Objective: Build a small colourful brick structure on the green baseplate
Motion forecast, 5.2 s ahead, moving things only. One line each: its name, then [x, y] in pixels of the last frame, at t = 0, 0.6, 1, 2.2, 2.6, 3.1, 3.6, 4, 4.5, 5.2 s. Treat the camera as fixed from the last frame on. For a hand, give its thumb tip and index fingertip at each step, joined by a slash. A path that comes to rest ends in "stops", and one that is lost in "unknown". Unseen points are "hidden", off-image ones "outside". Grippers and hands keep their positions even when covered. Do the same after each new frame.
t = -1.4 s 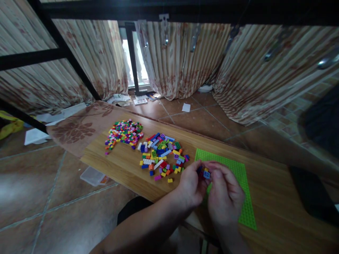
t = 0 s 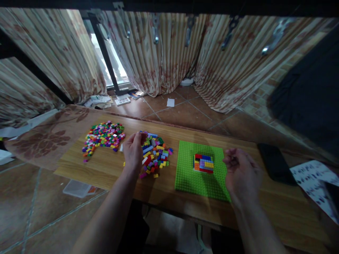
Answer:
yellow brick: hidden hidden hidden [158, 149] [182, 160] [179, 163] [171, 155] [164, 153] hidden hidden
small orange brick: hidden hidden hidden hidden [184, 158] [183, 158] [182, 157] [166, 159] [167, 161] hidden
left hand: [142, 133]/[147, 137] [128, 152]/[129, 150] [122, 157]/[130, 153] [157, 156]/[155, 154] [186, 167]/[183, 166] [184, 167]/[184, 174] [178, 156]/[175, 163] [164, 150]/[164, 157] [149, 149]/[149, 150] [157, 142]/[154, 139]
right hand: [236, 150]/[234, 153] [229, 151]/[228, 155] [225, 152]/[225, 155] [192, 157]/[190, 155] [182, 161]/[179, 159] [183, 163]/[177, 160] [184, 157]/[181, 157] [168, 162]/[165, 160] [170, 165]/[164, 159] [174, 172]/[166, 167]

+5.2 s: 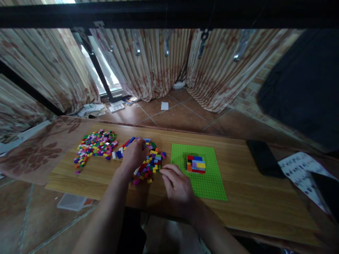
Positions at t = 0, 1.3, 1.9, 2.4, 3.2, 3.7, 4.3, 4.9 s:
left hand: [149, 147]/[147, 144] [191, 170]/[191, 160] [190, 170]/[187, 155] [190, 173]/[188, 156] [187, 171]/[189, 154] [187, 171]/[189, 155] stops
right hand: [166, 176]/[157, 172] [209, 157]/[205, 154] [191, 160]/[196, 151] [192, 161]/[194, 153] [202, 159]/[198, 155] [197, 161]/[196, 156] [189, 166]/[194, 156] [189, 166]/[194, 157]

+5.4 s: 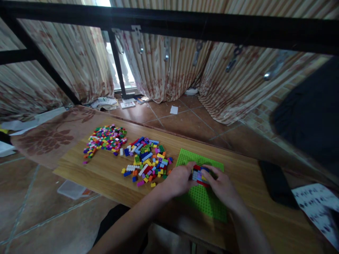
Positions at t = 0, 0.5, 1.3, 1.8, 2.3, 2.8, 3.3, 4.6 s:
left hand: [197, 184]/[197, 166] [195, 182]/[197, 165] [163, 146]/[162, 139] [164, 151]/[164, 146] [160, 151]/[164, 147] [163, 156]/[167, 149] [144, 137]/[140, 131] [201, 181]/[207, 173]
right hand: [203, 171]/[202, 167] [217, 164]/[211, 168] [213, 165]/[210, 166] [212, 166]/[210, 166] [212, 166]/[210, 165] [212, 167]/[209, 166] [215, 165]/[212, 165] [206, 183]/[204, 170]

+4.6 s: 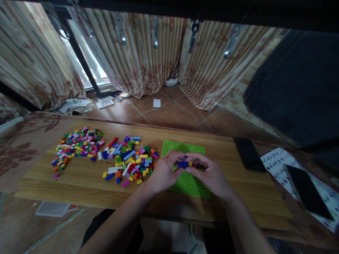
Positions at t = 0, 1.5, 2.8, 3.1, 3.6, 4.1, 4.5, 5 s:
left hand: [183, 167]/[187, 159] [180, 162]/[178, 152] [182, 162]/[180, 157] [182, 162]/[180, 158] [182, 162]/[180, 156] [176, 153]/[178, 153] [177, 159]/[180, 155] [175, 159]/[180, 155]
right hand: [187, 169]/[185, 157] [185, 167]/[183, 170] [187, 163]/[191, 157] [187, 163]/[191, 157] [188, 162]/[191, 157] [205, 152]/[200, 152] [196, 158]/[194, 152] [184, 162]/[183, 154]

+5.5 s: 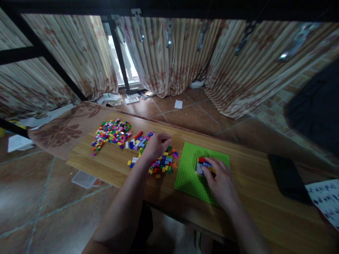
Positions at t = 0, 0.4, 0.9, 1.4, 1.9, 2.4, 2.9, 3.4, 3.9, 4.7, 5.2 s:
small lilac brick: hidden hidden [161, 152] [190, 157] [212, 170] [216, 176] stops
left hand: [171, 141]/[172, 141] [162, 155]/[166, 154] [161, 157]/[164, 157] [192, 159]/[192, 160] [213, 171]/[210, 171] [198, 159]/[197, 158] [198, 162]/[199, 159] [198, 163]/[199, 161] [199, 165]/[200, 161] [198, 162]/[199, 161] [200, 158]/[202, 157]
right hand: [204, 167]/[204, 158] [204, 166]/[204, 158] [231, 161]/[223, 156] [227, 166]/[224, 161] [212, 173]/[209, 167] [218, 179]/[214, 174] [215, 177]/[213, 170] [222, 170]/[220, 182] [213, 171]/[215, 182] [230, 165]/[227, 178] [220, 164]/[214, 162]

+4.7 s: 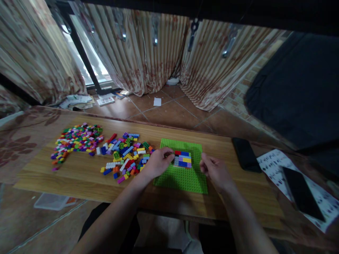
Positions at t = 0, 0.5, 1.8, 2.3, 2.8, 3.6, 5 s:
left hand: [174, 156]/[176, 155] [175, 152]/[177, 151] [179, 162]/[178, 151] [176, 166]/[180, 146] [179, 172]/[182, 151] [175, 170]/[179, 149] [144, 154]/[149, 155]
right hand: [200, 154]/[200, 166] [193, 154]/[189, 153] [185, 158]/[186, 151] [185, 167]/[184, 151] [184, 170]/[181, 154] stops

